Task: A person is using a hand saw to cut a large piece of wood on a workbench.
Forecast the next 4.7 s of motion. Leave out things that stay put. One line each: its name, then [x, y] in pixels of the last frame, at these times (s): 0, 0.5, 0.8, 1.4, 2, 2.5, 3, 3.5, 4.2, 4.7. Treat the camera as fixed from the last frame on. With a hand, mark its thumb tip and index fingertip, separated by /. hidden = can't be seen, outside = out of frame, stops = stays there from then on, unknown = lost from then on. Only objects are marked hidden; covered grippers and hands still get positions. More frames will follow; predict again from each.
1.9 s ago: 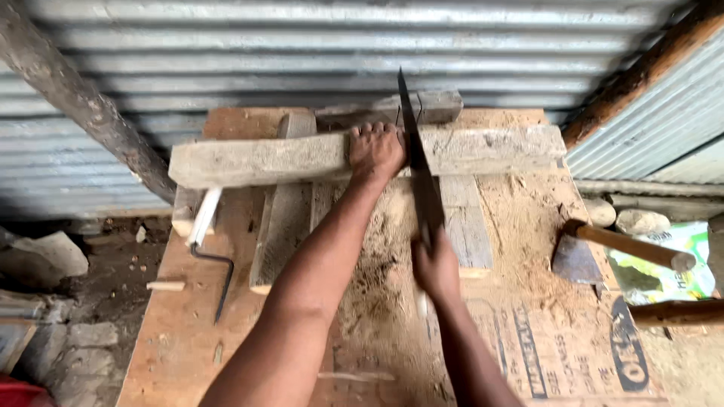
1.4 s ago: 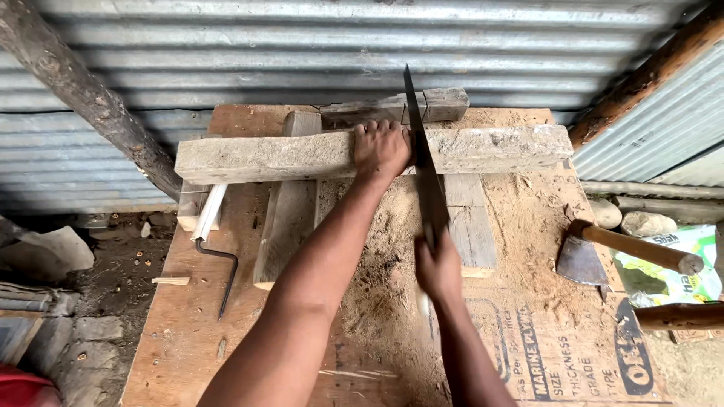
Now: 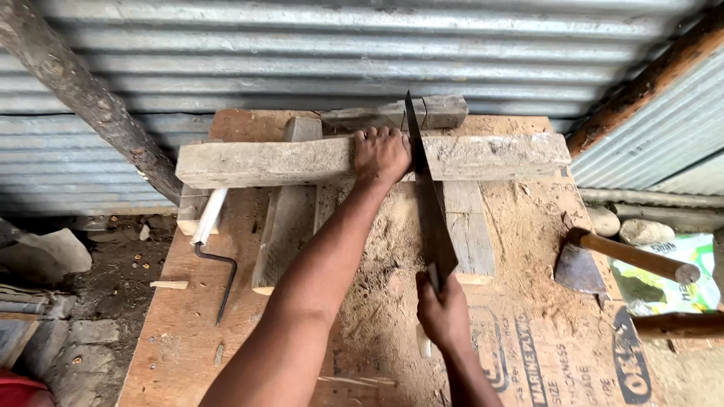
hand saw with dark blade and white handle: [432, 220] [434, 221] [426, 213] [432, 228] [437, 214] [432, 216] [435, 224] [435, 222] [429, 195] [429, 189]
right hand: [422, 275]/[423, 288] [429, 275]/[428, 273] [418, 277]/[413, 273] [419, 290]/[416, 291] [437, 255]/[432, 263] [425, 271]/[417, 273] [425, 280]/[427, 274] [428, 282]/[429, 276] [415, 242]/[414, 243] [418, 235]/[419, 235]

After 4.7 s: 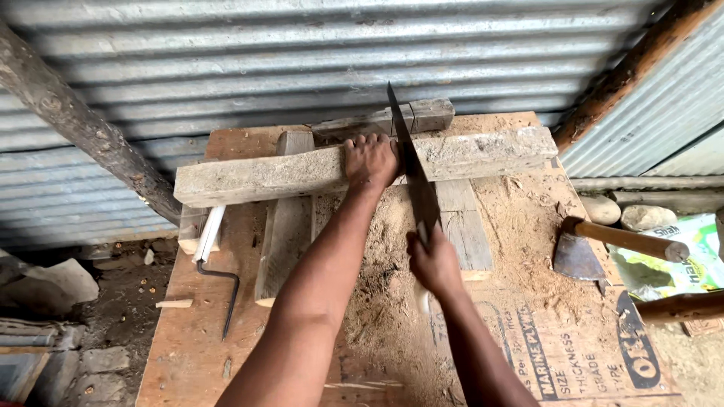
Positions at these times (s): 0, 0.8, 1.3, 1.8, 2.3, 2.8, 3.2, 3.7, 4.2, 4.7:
hand saw with dark blade and white handle: [419, 190] [426, 235] [423, 233] [418, 210] [429, 218] [420, 207] [416, 189] [413, 187] [420, 199] [419, 201]
right hand: [411, 235]/[413, 235] [420, 301]/[425, 315] [413, 300]/[418, 310] [403, 268]/[410, 264] [426, 262]/[422, 262] [406, 250]/[407, 255] [405, 233]/[408, 232] [398, 231]/[402, 239] [406, 243]/[413, 243] [407, 246]/[408, 253]

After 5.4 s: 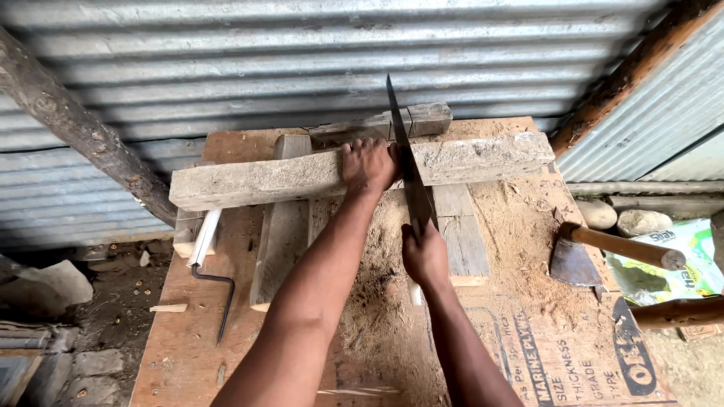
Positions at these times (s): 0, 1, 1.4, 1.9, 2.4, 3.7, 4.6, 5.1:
hand saw with dark blade and white handle: [416, 190] [414, 192] [419, 221] [420, 222] [423, 227] [415, 191] [419, 226] [419, 232]
right hand: [406, 226]/[407, 234] [403, 232]/[406, 236] [412, 269]/[417, 279] [408, 279]/[412, 282] [419, 286]/[421, 294] [404, 231]/[404, 234] [412, 278]/[415, 286] [412, 294]/[414, 308]

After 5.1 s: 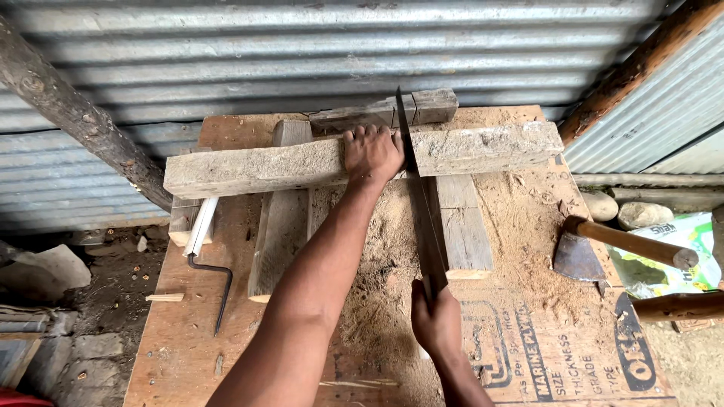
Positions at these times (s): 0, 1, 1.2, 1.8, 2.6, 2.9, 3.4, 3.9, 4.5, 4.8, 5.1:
hand saw with dark blade and white handle: [424, 224] [417, 180] [424, 211] [416, 178] [418, 191] [430, 233] [420, 192] [420, 188] [429, 228] [418, 181] [430, 232]
right hand: [416, 287]/[417, 301] [404, 224]/[406, 228] [411, 273]/[414, 277] [407, 228]/[410, 230] [406, 240]/[411, 242] [427, 302]/[429, 319] [409, 243]/[407, 255] [407, 236]/[411, 243] [419, 293]/[421, 305] [408, 225]/[411, 232] [425, 298]/[429, 318]

